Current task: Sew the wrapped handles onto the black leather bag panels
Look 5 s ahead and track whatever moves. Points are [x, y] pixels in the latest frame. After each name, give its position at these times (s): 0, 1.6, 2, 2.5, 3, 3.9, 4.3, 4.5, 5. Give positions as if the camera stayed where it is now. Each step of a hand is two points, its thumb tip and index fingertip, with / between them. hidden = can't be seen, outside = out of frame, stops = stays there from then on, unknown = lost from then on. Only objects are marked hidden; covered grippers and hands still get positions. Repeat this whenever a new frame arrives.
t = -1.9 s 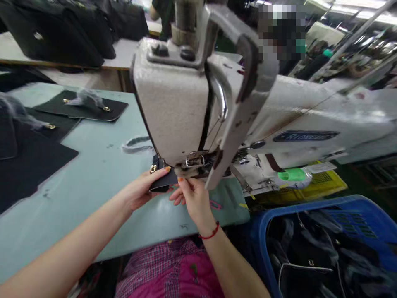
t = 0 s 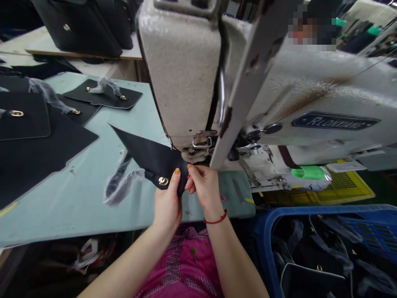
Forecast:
black leather panel with wrapped handle: [154, 161] [152, 176] [152, 176] [152, 176] [149, 177] [139, 187] [141, 183] stops
black leather panel with wrapped handle: hidden [188, 108] [156, 107] hidden hidden hidden hidden hidden hidden
pink thread snips: [224, 199] [197, 202] [178, 167] [209, 202] [226, 195] stops
left hand: [181, 171]/[178, 168] [186, 109]/[195, 119] [160, 110]/[153, 118] unknown
right hand: [189, 165]/[189, 181] [193, 200]/[195, 203] [180, 171]/[183, 180] [208, 205]/[206, 202] [196, 181]/[193, 188] [191, 183]/[197, 198] [191, 177]/[199, 191] [191, 170]/[198, 185] [191, 191]/[186, 204]

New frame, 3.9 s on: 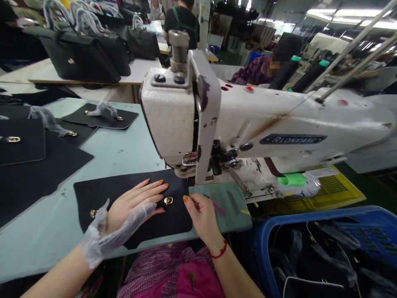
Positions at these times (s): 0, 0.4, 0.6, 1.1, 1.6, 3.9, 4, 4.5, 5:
black leather panel with wrapped handle: [133, 205] [135, 201] [136, 198] [136, 198] [134, 202] [153, 182] [157, 183] [142, 188] [141, 188]
left hand: [158, 209]/[163, 198] [160, 204]/[163, 193] [162, 197]/[162, 187] [161, 196]/[159, 182] [157, 191]/[161, 179] [158, 172]/[147, 174] [155, 185]/[151, 185] [178, 181]/[172, 197] [180, 184]/[174, 197]
right hand: [184, 197]/[192, 212] [185, 191]/[193, 205] [185, 185]/[192, 199] [185, 206]/[181, 220] [185, 204]/[183, 217] [183, 179]/[184, 198] [182, 179]/[183, 197] [184, 181]/[181, 195] [183, 183]/[185, 196]

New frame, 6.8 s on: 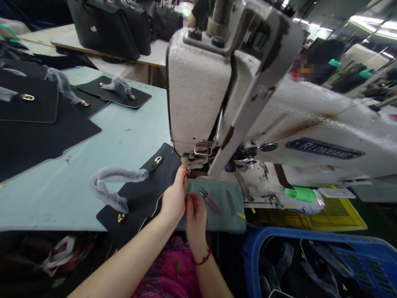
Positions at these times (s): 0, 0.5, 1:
black leather panel with wrapped handle: [144, 195] [144, 200] [149, 207]
right hand: [190, 198]/[185, 196] [176, 173]/[172, 185] [177, 175]/[181, 194]

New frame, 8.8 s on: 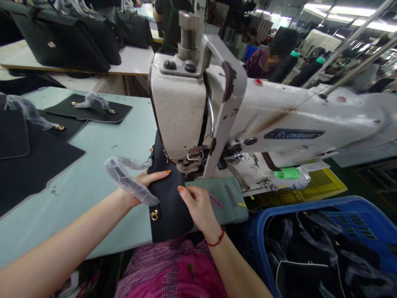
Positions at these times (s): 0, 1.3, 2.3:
right hand: [180, 190]/[186, 205] [180, 182]/[189, 197] [194, 175]/[196, 182]

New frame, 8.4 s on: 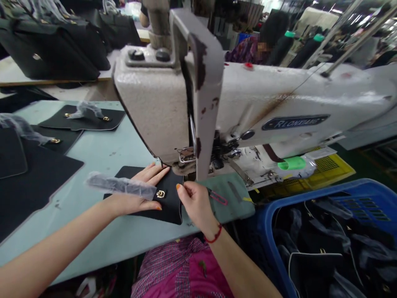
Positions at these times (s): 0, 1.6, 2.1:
black leather panel with wrapped handle: [149, 194] [139, 205] [132, 194]
right hand: [179, 185]/[189, 199] [190, 194]/[192, 212] [186, 180]/[183, 195]

